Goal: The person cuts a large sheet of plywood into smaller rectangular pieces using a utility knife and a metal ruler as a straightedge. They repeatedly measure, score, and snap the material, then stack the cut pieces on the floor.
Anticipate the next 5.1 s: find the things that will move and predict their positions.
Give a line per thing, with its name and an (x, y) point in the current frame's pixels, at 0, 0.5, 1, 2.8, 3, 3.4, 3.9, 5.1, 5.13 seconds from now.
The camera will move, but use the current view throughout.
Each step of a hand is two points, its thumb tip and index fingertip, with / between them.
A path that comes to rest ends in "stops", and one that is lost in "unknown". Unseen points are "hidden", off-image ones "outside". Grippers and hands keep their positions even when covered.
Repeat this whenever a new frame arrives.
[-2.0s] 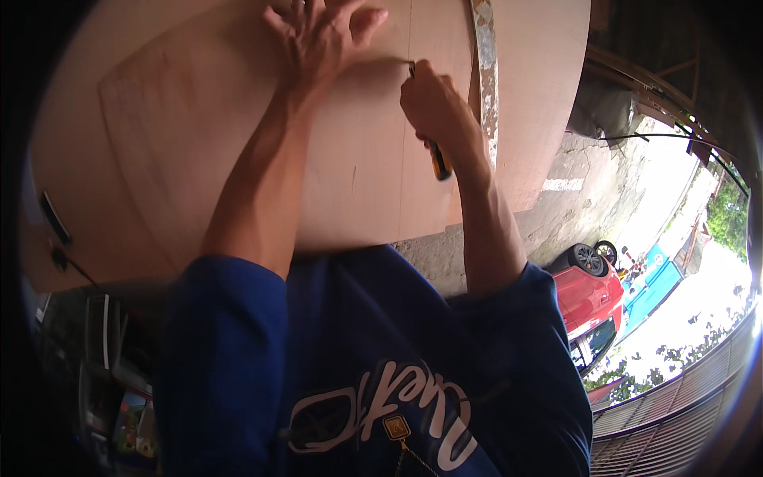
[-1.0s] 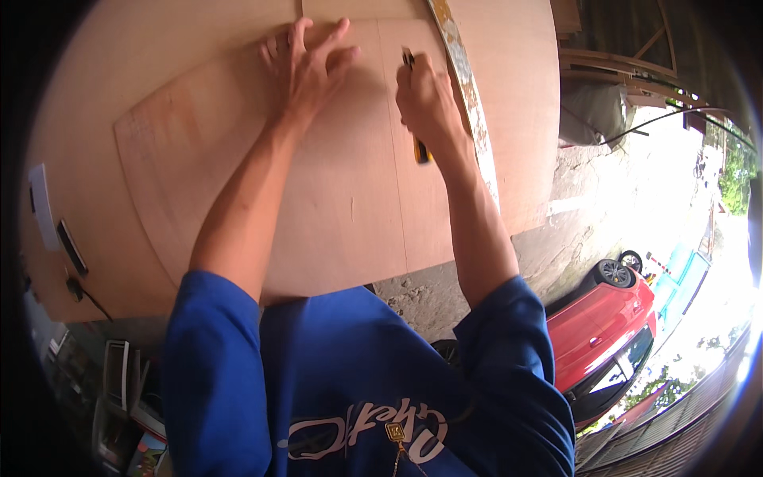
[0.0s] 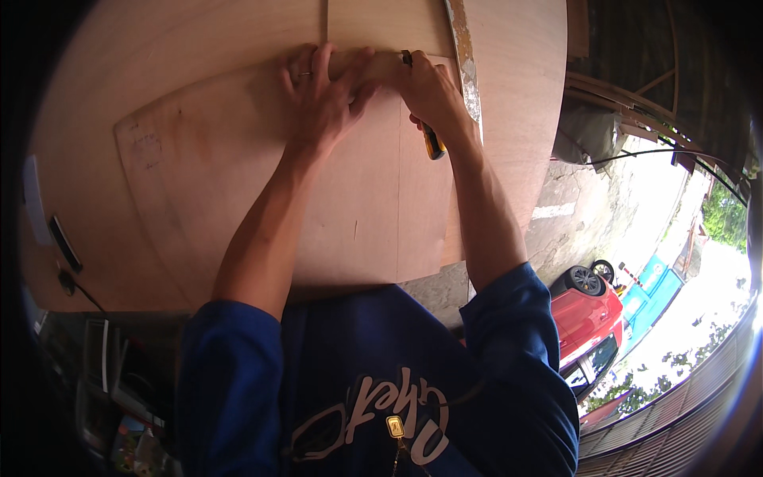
yellow utility knife: (430, 136) (429, 133) (429, 134) (400, 310) (401, 292) (424, 295) (417, 137) (414, 227) (414, 238)
left hand: (372, 86)/(372, 52) (373, 87)/(370, 52) (375, 84)/(371, 52) (370, 55)/(354, 18) (366, 74)/(349, 38) (364, 75)/(354, 42) (369, 83)/(363, 48) (370, 86)/(352, 52) (368, 87)/(351, 52)
right hand: (407, 73)/(410, 78) (403, 70)/(410, 80) (402, 65)/(410, 77) (390, 311)/(398, 304) (403, 278)/(406, 281) (429, 267)/(426, 274) (398, 70)/(405, 70) (393, 163)/(402, 162) (391, 175)/(401, 173)

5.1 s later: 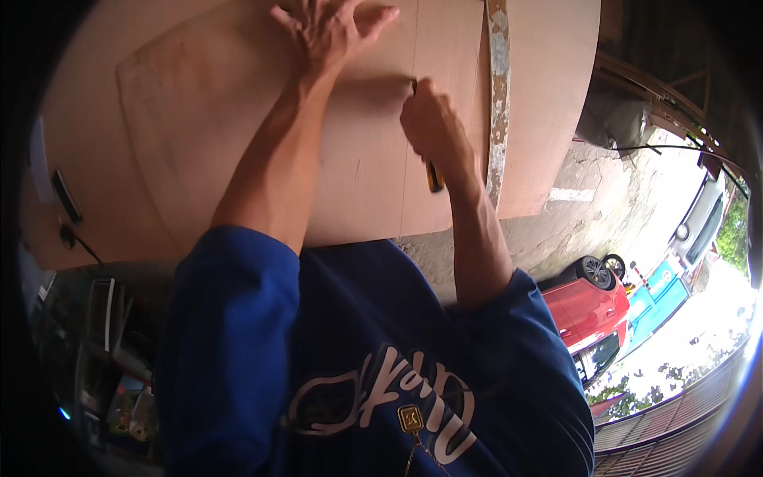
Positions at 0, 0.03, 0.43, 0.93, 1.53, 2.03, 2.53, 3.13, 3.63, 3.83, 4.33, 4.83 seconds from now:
yellow utility knife: (432, 171) (430, 183) (402, 200) (446, 243) (445, 162) (438, 132) (427, 125) (434, 158) (405, 179) (399, 206) (463, 161) (528, 118)
plywood panel: (304, 125) (304, 125) (304, 125) (304, 125) (261, 119) (297, 104) (308, 109) (308, 109) (308, 109) (308, 109) (308, 109) (313, 93)
left hand: (391, 18)/outside (390, 19)/outside (392, 10)/outside outside (141, 210)/(131, 207) (229, 85)/(182, 74) (437, 7)/outside (440, 7)/outside outside outside outside (241, 147)/(214, 138)
right hand: (413, 99)/(422, 100) (410, 113)/(421, 112) (398, 212)/(408, 212) (432, 242)/(443, 244) (422, 132)/(433, 131) (430, 83)/(438, 84) (417, 50)/(424, 56) (415, 85)/(423, 93) (406, 193)/(413, 192) (397, 222)/(405, 220) (433, 254)/(447, 243) (495, 113)/(532, 96)

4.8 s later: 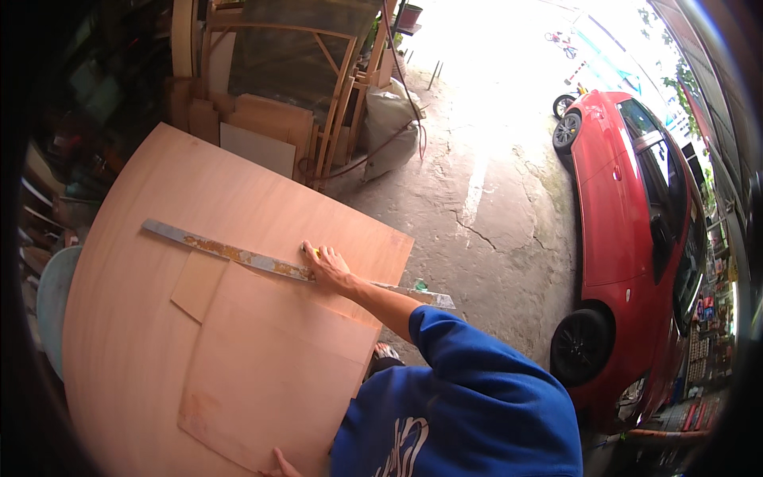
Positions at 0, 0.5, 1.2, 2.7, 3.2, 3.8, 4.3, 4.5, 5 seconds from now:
yellow utility knife: (317, 252) (325, 265) (325, 265) (325, 265) (325, 265) (323, 303) (302, 336) (286, 334) (280, 340)
plywood panel: (277, 370) (273, 385) (260, 435) (261, 439) (259, 446) (255, 399) (256, 394) stops
narrow plywood offcut strip: hidden (295, 309) (284, 332) (337, 432) hidden hidden hidden hidden hidden
left hand: (284, 424)/(270, 433) (262, 469)/outside outside (381, 456)/(379, 449) (326, 436)/(313, 440) (322, 409)/(295, 417) (292, 364)/(245, 337) stops
right hand: (317, 272)/(308, 242) (312, 304)/(328, 291) (302, 319)/(313, 310) (417, 410)/(411, 405) (319, 255)/(321, 231) (315, 296)/(302, 281) (304, 344)/(294, 318) (302, 345)/(284, 320) (298, 345)/(281, 333)

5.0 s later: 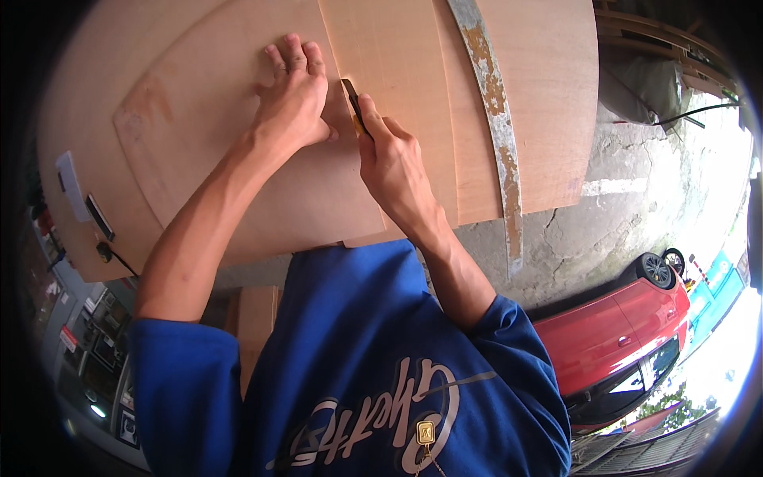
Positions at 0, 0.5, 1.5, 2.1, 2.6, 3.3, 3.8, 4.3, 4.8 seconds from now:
yellow utility knife: (356, 113) (354, 114) (370, 116) (347, 92) (350, 108) (469, 118) (534, 133) stops
plywood panel: (250, 137) (250, 137) (250, 137) (250, 137) (250, 137) (250, 137) (246, 128) (223, 165) (149, 265)
left hand: (325, 130)/(306, 45) (324, 123)/(308, 45) (319, 131)/(306, 46) (317, 129)/(307, 46) (319, 125)/(308, 43) (319, 129)/(308, 46) (199, 216)/(175, 228) (184, 231)/(161, 223) (276, 305)/(224, 269)
right hand: (369, 138)/(366, 100) (370, 140)/(363, 105) (381, 149)/(379, 102) (365, 136)/(359, 100) (371, 162)/(365, 115) (480, 180)/(493, 132) (394, 171)/(402, 148) (328, 206)/(329, 209) (240, 188)/(240, 198)

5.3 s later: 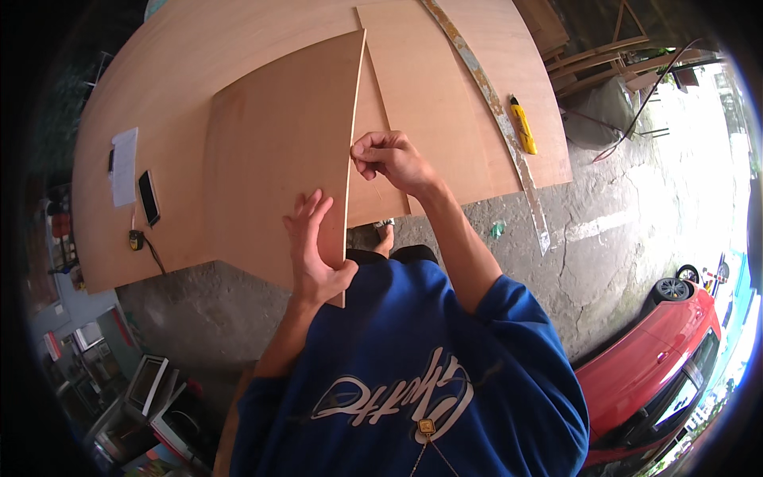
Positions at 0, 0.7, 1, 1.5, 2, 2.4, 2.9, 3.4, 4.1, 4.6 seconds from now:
plywood panel: (284, 167) (276, 208) (268, 201) (251, 225) (221, 372) (214, 372) (216, 283) (329, 142) (378, 128) (376, 126)
long metal ruler: (497, 110) (497, 110) (497, 110) (497, 110) (497, 110) (497, 110) (497, 110) (497, 110) (490, 95) (475, 90)
left hand: (343, 255)/(330, 200) (315, 288)/(314, 258) (318, 294)/(296, 272) (266, 316)/(272, 308) (284, 434)/(292, 433) (243, 441)/(251, 446) (90, 245)/(69, 223) (265, 207)/(255, 209) (296, 164)/(286, 177) (303, 162)/(284, 174)
right hand: (357, 150)/(354, 157) (342, 246)/(339, 236) (325, 240)/(322, 236) (339, 265)/(328, 254) (306, 316)/(307, 313) (247, 312)/(242, 294) (348, 239)/(339, 211) (376, 208)/(374, 195) (521, 199)/(530, 178) (491, 203)/(505, 192)

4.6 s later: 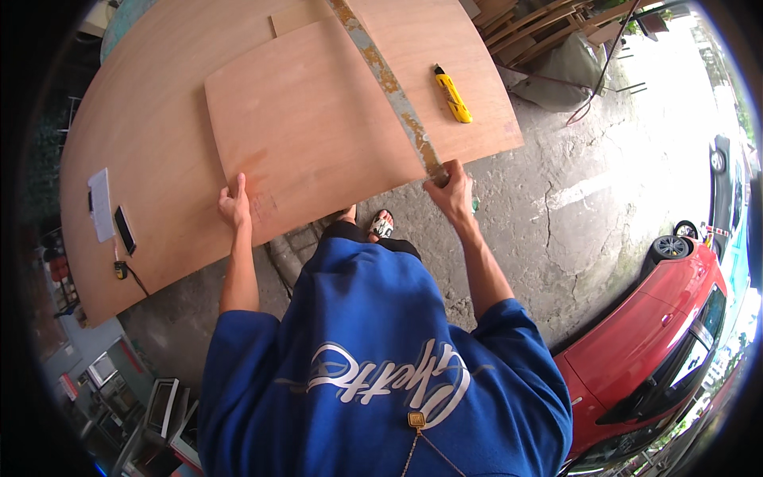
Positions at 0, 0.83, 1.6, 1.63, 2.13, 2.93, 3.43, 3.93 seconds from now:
plywood panel: (310, 125) (316, 143) stops
long metal ruler: (379, 69) (325, 80) (336, 101) (337, 102) (336, 91) (337, 92) (337, 92) (339, 74)
left hand: (243, 174)/(232, 187) (330, 69)/(303, 59) (326, 72)/(300, 59) (326, 71)/(300, 58) (330, 68)/(302, 57) (329, 66)/(301, 56) (329, 67)/(301, 57) (334, 91)/(307, 55)
right hand: (429, 183)/(444, 168) (362, 223)/(383, 196) (360, 228)/(381, 205) (360, 228)/(381, 205) (361, 225)/(380, 203) (361, 224)/(380, 204) (362, 225)/(380, 204) (370, 222)/(388, 198)

